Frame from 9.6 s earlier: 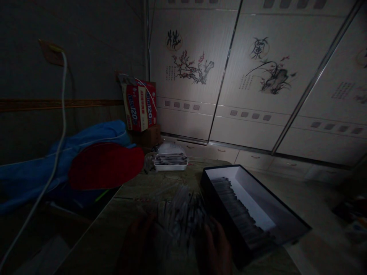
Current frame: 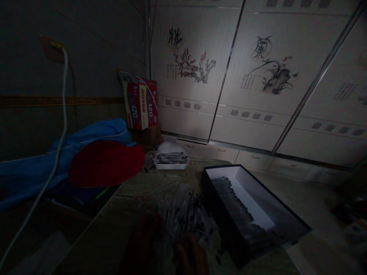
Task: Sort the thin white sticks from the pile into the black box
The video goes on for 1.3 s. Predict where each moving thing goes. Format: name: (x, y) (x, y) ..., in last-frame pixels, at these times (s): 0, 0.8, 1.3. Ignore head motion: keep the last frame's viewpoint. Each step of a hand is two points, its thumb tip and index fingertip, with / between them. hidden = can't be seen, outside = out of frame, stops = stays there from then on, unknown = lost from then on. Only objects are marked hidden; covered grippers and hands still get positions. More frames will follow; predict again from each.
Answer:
left hand: (158, 216)/(160, 225) (161, 217)/(161, 222) (136, 208)/(139, 210)

